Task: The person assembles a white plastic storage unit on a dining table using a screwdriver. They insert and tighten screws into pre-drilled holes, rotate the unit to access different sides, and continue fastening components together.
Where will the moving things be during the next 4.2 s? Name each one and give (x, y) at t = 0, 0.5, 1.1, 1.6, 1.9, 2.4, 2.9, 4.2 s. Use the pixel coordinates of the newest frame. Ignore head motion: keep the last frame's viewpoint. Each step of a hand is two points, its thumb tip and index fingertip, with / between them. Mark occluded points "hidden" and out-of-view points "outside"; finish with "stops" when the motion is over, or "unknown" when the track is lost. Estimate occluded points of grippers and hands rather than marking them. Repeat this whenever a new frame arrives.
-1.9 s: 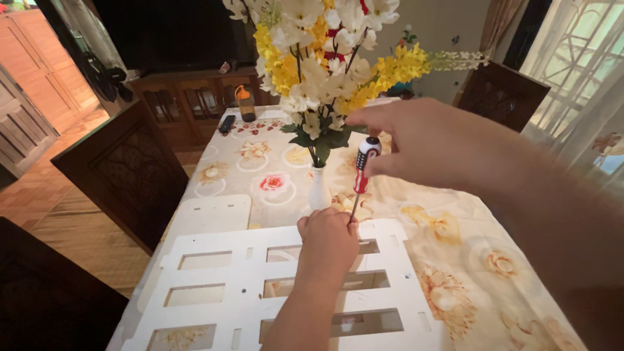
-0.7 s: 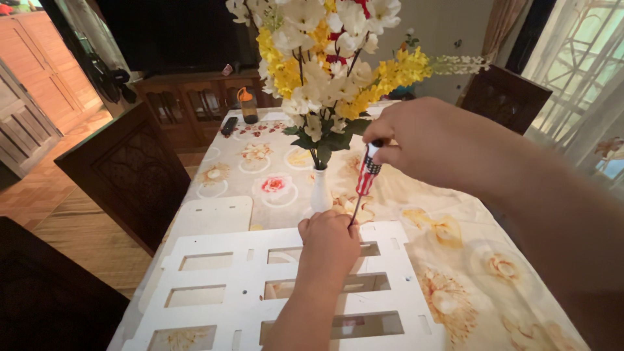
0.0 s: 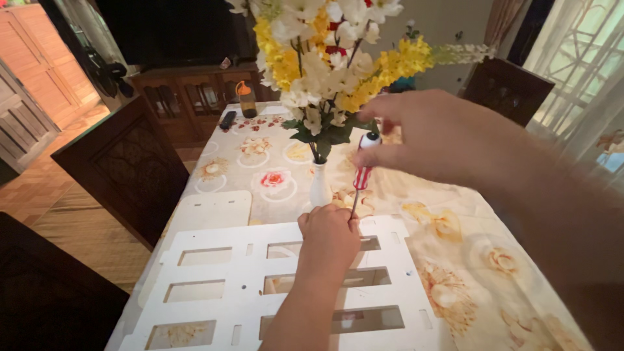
right hand: (366, 158)/(371, 122) (371, 146)/(395, 148) (356, 164)/(346, 111) (368, 155)/(385, 146) (357, 138)/(406, 158) (377, 154)/(357, 141) (353, 145)/(403, 158) (357, 166)/(370, 135)

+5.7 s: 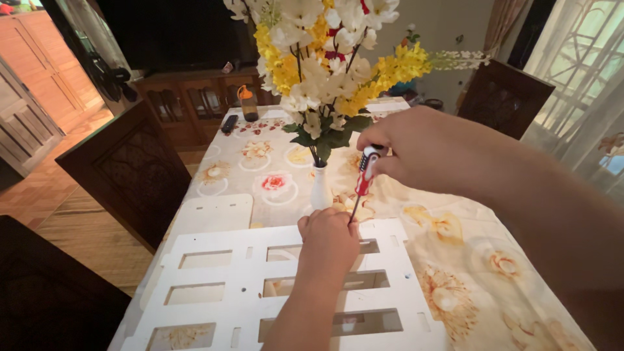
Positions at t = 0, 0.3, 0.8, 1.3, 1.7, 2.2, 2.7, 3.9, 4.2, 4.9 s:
screwdriver with stars-and-stripes handle: (364, 182) (364, 188) (365, 184) (359, 184) (360, 186) (361, 185) (372, 187) outside outside outside
white slotted plastic storage unit: (288, 290) (287, 291) (289, 290) (289, 290) (290, 290) (289, 290) (288, 289) (308, 273) stops
left hand: (356, 223)/(351, 222) (356, 224)/(351, 222) (358, 225)/(354, 224) (356, 225)/(352, 224) (357, 225)/(353, 224) (358, 224)/(353, 223) (357, 225)/(354, 225) outside outside outside
right hand: (369, 168)/(359, 152) (350, 163)/(399, 165) (359, 184)/(345, 132) (356, 166)/(389, 158) (347, 154)/(409, 175) (366, 164)/(355, 146) (361, 159)/(418, 179) outside outside outside

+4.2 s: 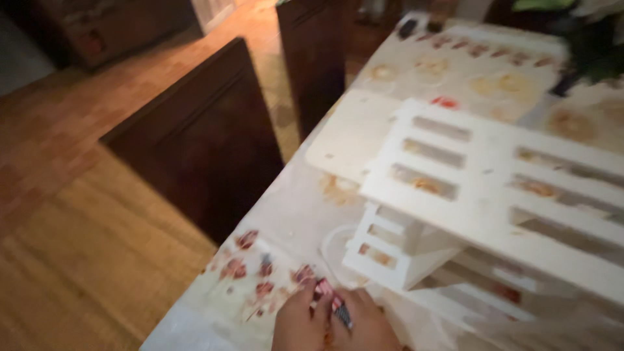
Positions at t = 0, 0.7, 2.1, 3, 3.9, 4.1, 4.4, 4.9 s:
screwdriver with stars-and-stripes handle: (327, 294) (298, 290) (317, 286) stops
white slotted plastic storage unit: (497, 214) (497, 214) (498, 235) (520, 236) (517, 209) (514, 217) (508, 223) (492, 217)
left hand: (328, 295)/(321, 283) (309, 295)/(296, 273) (374, 276)/(348, 251) (391, 285)/(355, 265) (399, 213)/(369, 194) (400, 209)/(375, 196) (399, 204)/(371, 196) (381, 227)/(373, 231)
right hand: (336, 317)/(337, 293) (319, 308)/(325, 284) outside/(548, 350) outside outside outside outside (608, 324)/(593, 310)

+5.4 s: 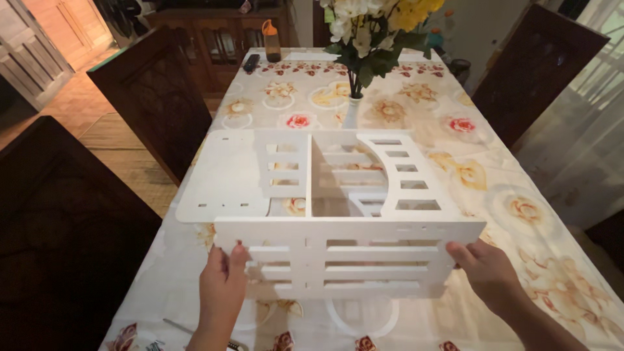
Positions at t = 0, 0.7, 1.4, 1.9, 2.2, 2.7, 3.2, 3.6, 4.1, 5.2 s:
white slotted plastic storage unit: (341, 214) (344, 187) (346, 167) (342, 164) (344, 159) (342, 192) (319, 196) (333, 194) stops
left hand: (242, 248)/(242, 253) (235, 141)/(230, 167) (214, 158)/(186, 163) (291, 170)/(310, 180) (311, 145)/(315, 162) (302, 194)/(309, 202) (302, 222)/(291, 206) (302, 227)/(297, 214) (321, 164)/(311, 184) (287, 130)/(279, 122)
right hand: (453, 247)/(453, 257) (453, 147)/(447, 173) (435, 114)/(436, 137) (426, 112)/(442, 132) (429, 120)/(422, 142) (435, 145)/(427, 170) (347, 146)/(346, 131) (315, 205)/(313, 161) (343, 155)/(347, 125) (367, 144)/(392, 106)

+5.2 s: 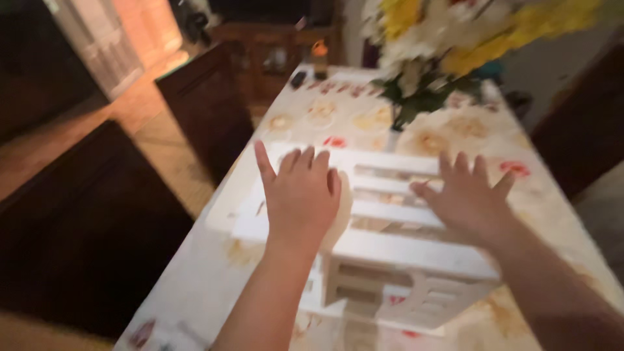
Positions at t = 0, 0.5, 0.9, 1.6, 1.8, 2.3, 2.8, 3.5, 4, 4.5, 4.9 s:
screwdriver with stars-and-stripes handle: hidden outside outside outside (228, 350) (291, 289) outside (623, 209) (616, 210) (599, 212) (599, 213)
white slotted plastic storage unit: (375, 229) (375, 229) (375, 229) (375, 229) (375, 229) (375, 229) (364, 237) (360, 232) (360, 230) (361, 230) (356, 233)
small metal screw: hidden hidden hidden hidden hidden hidden hidden hidden (477, 262) (472, 262) (468, 271)
left hand: (331, 172)/(324, 162) (111, 336)/(110, 326) outside outside outside (229, 280)/(226, 274) (477, 268)/(470, 262) (471, 270)/(468, 268) (474, 268)/(467, 262) (471, 268)/(465, 260) (463, 267)/(464, 259)
right hand: (412, 189)/(443, 150) (217, 292)/(221, 284) outside/(240, 350) outside outside/(249, 350) (320, 286)/(338, 261) outside outside (615, 186)/outside (603, 190)/(611, 141) (564, 191)/(581, 122)

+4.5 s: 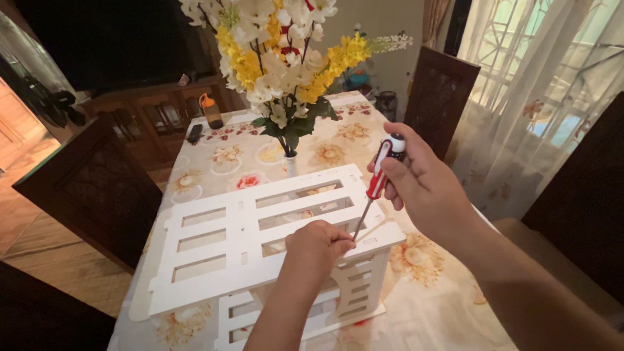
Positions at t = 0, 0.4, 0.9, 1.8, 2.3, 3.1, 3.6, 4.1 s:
screwdriver with stars-and-stripes handle: (377, 182) (363, 187) (364, 191) (355, 191) (359, 196) (359, 197) (363, 199) (362, 203)
right hand: (389, 163)/(386, 129) (363, 173)/(359, 124) (348, 174)/(358, 138) (340, 167)/(368, 148) (366, 189)/(340, 142) (342, 162)/(379, 170) (358, 181)/(367, 180) (338, 171)/(388, 192)

